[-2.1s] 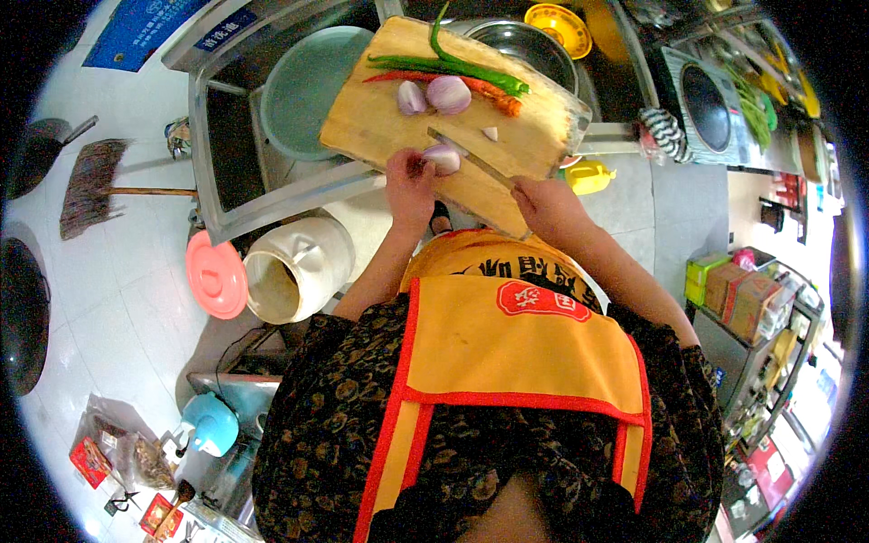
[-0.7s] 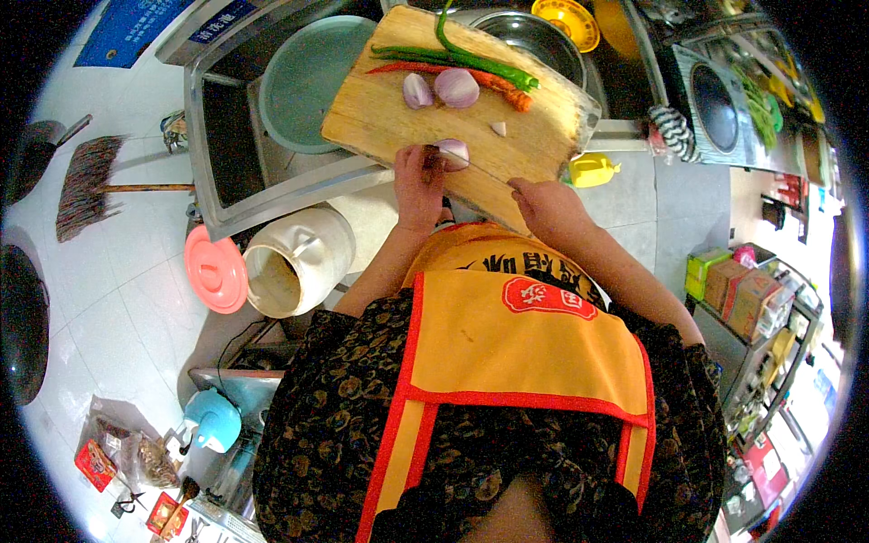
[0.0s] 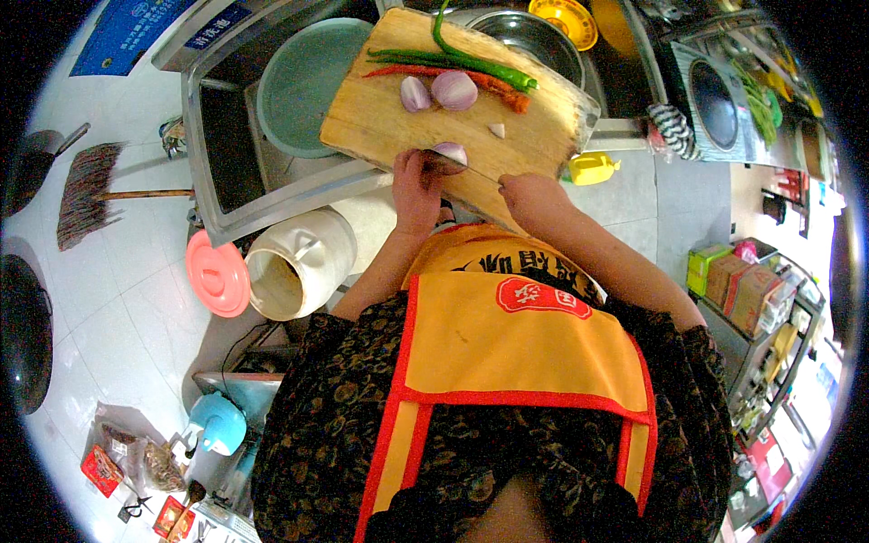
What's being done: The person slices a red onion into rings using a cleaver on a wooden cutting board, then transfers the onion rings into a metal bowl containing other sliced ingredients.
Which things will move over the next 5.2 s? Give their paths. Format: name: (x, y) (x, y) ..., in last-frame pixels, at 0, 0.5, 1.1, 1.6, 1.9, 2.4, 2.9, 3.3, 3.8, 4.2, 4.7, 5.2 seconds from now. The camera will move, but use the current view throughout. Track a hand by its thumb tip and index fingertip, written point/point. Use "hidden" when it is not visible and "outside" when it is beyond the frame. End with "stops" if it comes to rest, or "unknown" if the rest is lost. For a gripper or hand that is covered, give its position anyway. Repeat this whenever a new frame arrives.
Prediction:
steel cleaver: (471, 168) (468, 169) (462, 165) (512, 141) (529, 142) (514, 134) (516, 122) stops
red onion chunk: (447, 157) (447, 156) (443, 162) (449, 158) (432, 145) (441, 142) (453, 142) (453, 147) (458, 149) (455, 143) (453, 142) (453, 134)
left hand: (433, 172)/(427, 157) (436, 173)/(432, 158) (436, 171)/(430, 156) (449, 164)/(442, 147) (433, 149)/(439, 145) (428, 144)/(448, 137) (447, 152)/(457, 140) (451, 153)/(460, 145) (446, 151)/(456, 141) (452, 146)/(454, 140) (442, 137)/(449, 133) (442, 127)/(449, 128)
right hand: (503, 194)/(510, 193) (501, 192)/(509, 192) (486, 182)/(491, 185) (539, 178)/(546, 181) (561, 185)/(562, 174) (542, 187)/(539, 153) (462, 154)/(468, 143) (462, 155)/(463, 143) (468, 150)/(464, 140) (458, 151)/(460, 142) (453, 140)/(454, 129) (452, 133)/(452, 128)

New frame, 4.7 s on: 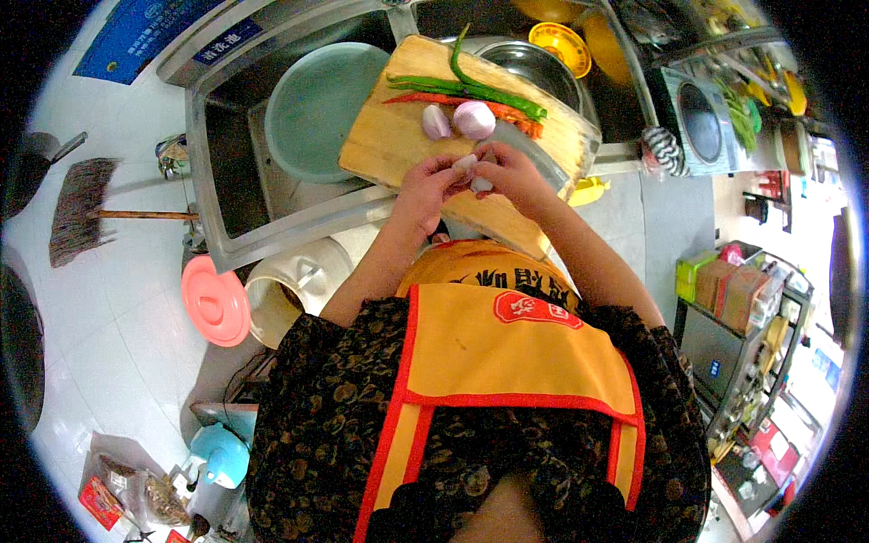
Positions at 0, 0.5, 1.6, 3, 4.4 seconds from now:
red onion chunk: (470, 170) (471, 162) (517, 169) (281, 455) (296, 461)
left hand: (460, 165)/(465, 161) (461, 155)/(467, 156) (468, 180)/(458, 164) (282, 462)/(276, 455) (297, 464)/(295, 461)
right hand: (471, 167)/(470, 157) (472, 161)/(469, 156) (515, 152)/(504, 153) (279, 453)/(280, 448) (295, 462)/(296, 458)

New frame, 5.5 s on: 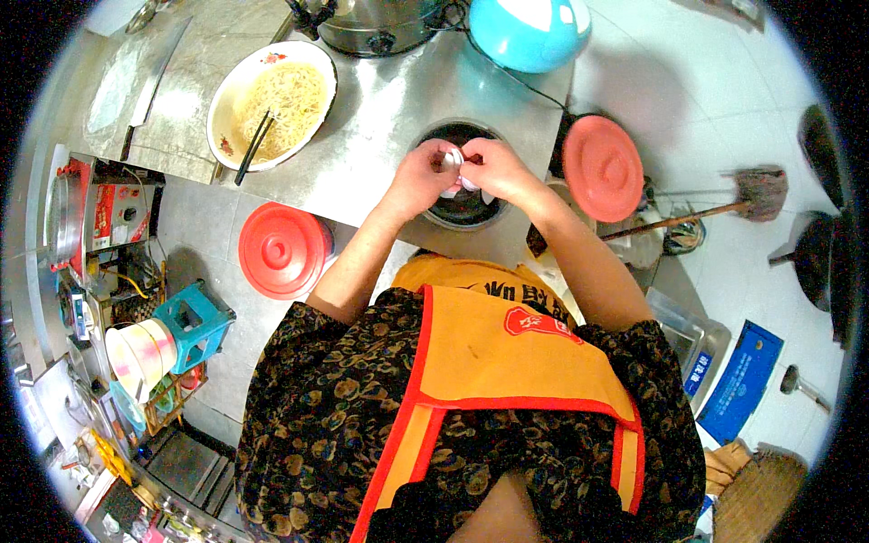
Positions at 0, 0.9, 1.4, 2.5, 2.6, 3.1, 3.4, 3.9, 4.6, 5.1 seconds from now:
red onion chunk: (454, 163) (455, 164) (455, 167) (461, 165) (462, 163) (462, 171) (464, 161) (467, 172) (466, 175) (473, 179)
left hand: (457, 169)/(458, 154) (457, 166)/(456, 156) (458, 167)/(456, 158) (458, 164)/(462, 154) (461, 165)/(468, 155) (457, 163)/(463, 154) (450, 149)/(448, 132) (457, 176)/(461, 163) (466, 181)/(466, 175) (472, 171)/(474, 164)
right hand: (461, 167)/(460, 162) (462, 164)/(459, 163) (461, 169)/(460, 166) (465, 166)/(461, 156) (462, 164)/(459, 156) (471, 160)/(467, 158) (474, 153)/(471, 149) (480, 179)/(479, 175) (468, 185)/(473, 178) (476, 160)/(474, 159)

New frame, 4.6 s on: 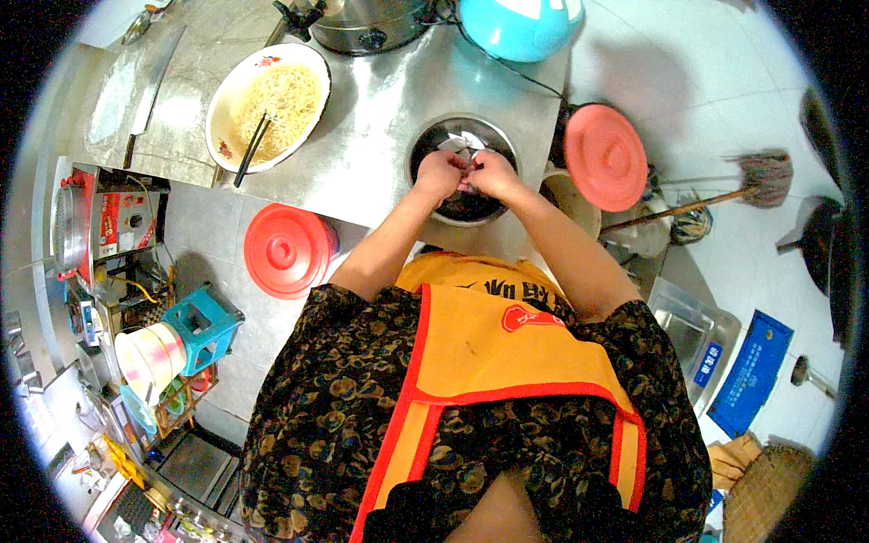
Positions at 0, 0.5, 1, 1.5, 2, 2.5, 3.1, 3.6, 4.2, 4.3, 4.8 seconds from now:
red onion chunk: (466, 168) (472, 171) (465, 164) (467, 169) (476, 165) (491, 168) (477, 161) (473, 150) (470, 162) stops
left hand: (466, 174)/(466, 169) (470, 163)/(472, 156) (459, 156)/(463, 150) (466, 151)/(465, 146) (456, 154)/(460, 146) (435, 152)/(443, 141) (468, 163)/(469, 161) (464, 158)/(464, 151) (463, 153)/(470, 148) (465, 157)/(469, 149) (466, 161)/(465, 151)
right hand: (468, 178)/(473, 170) (474, 153)/(472, 151) (475, 154)/(473, 151) (466, 162)/(463, 157) (476, 162)/(471, 148) (506, 194)/(502, 193) (492, 156)/(484, 151) (481, 158)/(477, 149) (478, 160)/(475, 155) (474, 165)/(471, 159) (465, 165)/(467, 167)

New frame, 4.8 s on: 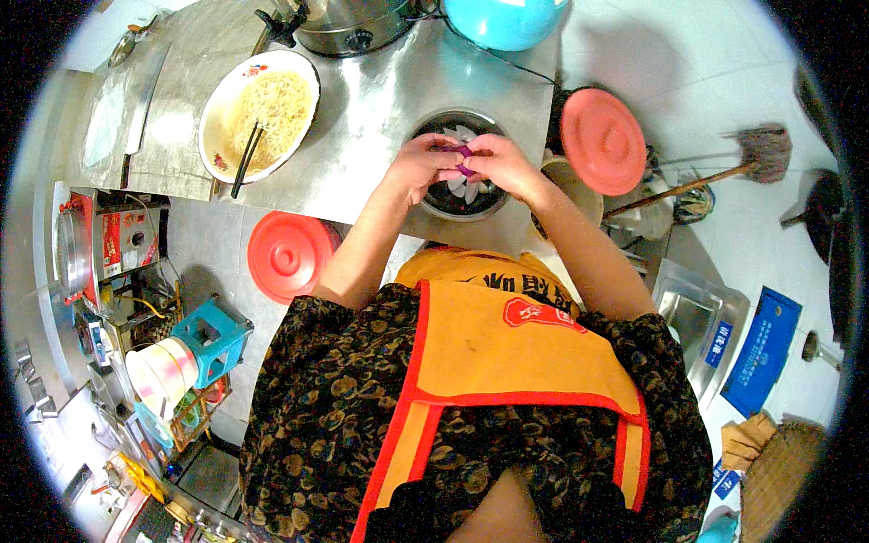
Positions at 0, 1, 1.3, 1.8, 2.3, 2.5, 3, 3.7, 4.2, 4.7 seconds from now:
red onion chunk: (463, 160) (458, 145) (456, 145) (457, 134) (463, 130) (464, 128) (464, 131) (465, 146) stops
left hand: (461, 155)/(460, 145) (459, 149)/(453, 140) (461, 146)/(452, 142) (460, 140)/(449, 136) (456, 131)/(450, 131) (462, 131)/(458, 132) (461, 137)/(459, 131) (464, 139)/(458, 128) (459, 132)/(452, 118) (425, 131)/(433, 123)
right hand: (461, 158)/(462, 161) (457, 153)/(467, 152) (462, 154)/(469, 148) (462, 143)/(470, 140) (469, 137)/(471, 130) (469, 136)/(471, 129) (462, 141)/(470, 137) (464, 136)/(463, 142) (466, 136)/(462, 138) (481, 154)/(475, 149)

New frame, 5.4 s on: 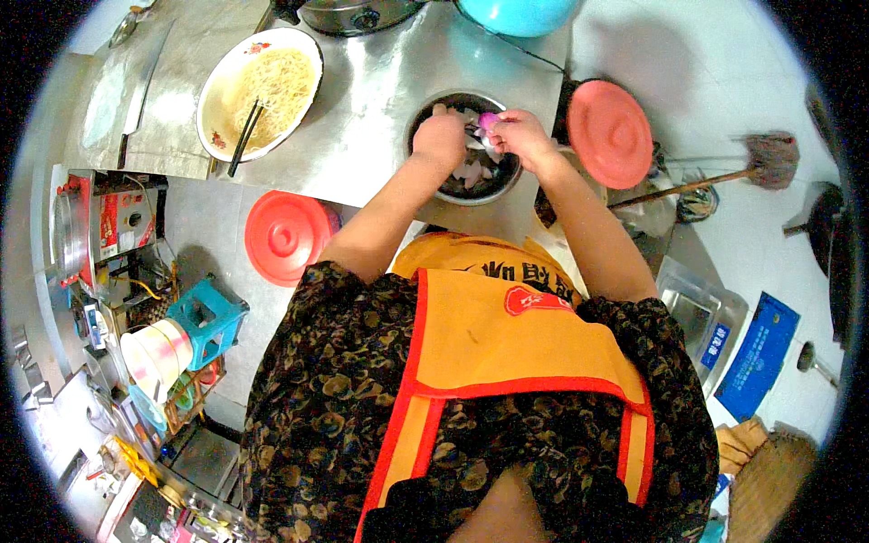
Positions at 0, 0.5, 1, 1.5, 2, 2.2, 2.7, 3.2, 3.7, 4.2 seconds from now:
red onion chunk: (487, 124) (483, 122) (462, 123) (472, 140) (501, 173) (534, 181) (621, 360) (610, 392) (611, 306) (453, 148)
red onion wedge: hidden hidden hidden hidden hidden (614, 420) (614, 420) (609, 415) (649, 365) (583, 195)
metal bowl with dark ingredients: (464, 147) (464, 147) (464, 147) (468, 147) (486, 174) (517, 173) (606, 337) (599, 370) (593, 280) (436, 145)
left hand: (450, 132)/(449, 119) (468, 132)/(474, 132) (454, 135)/(461, 126) (431, 100)/(427, 84) (450, 135)/(444, 125) (493, 137)/(491, 127) (620, 303)/(623, 293) (619, 344)/(620, 334) (588, 244)/(588, 234) (387, 131)/(385, 129)
right hand: (486, 121)/(489, 129) (496, 128)/(493, 123) (488, 141)/(481, 126) (509, 130)/(505, 123) (526, 173)/(522, 167) (562, 196)/(559, 186) (625, 383)/(635, 384) (606, 401)/(610, 400) (642, 371)/(652, 348) (569, 218)/(577, 169)

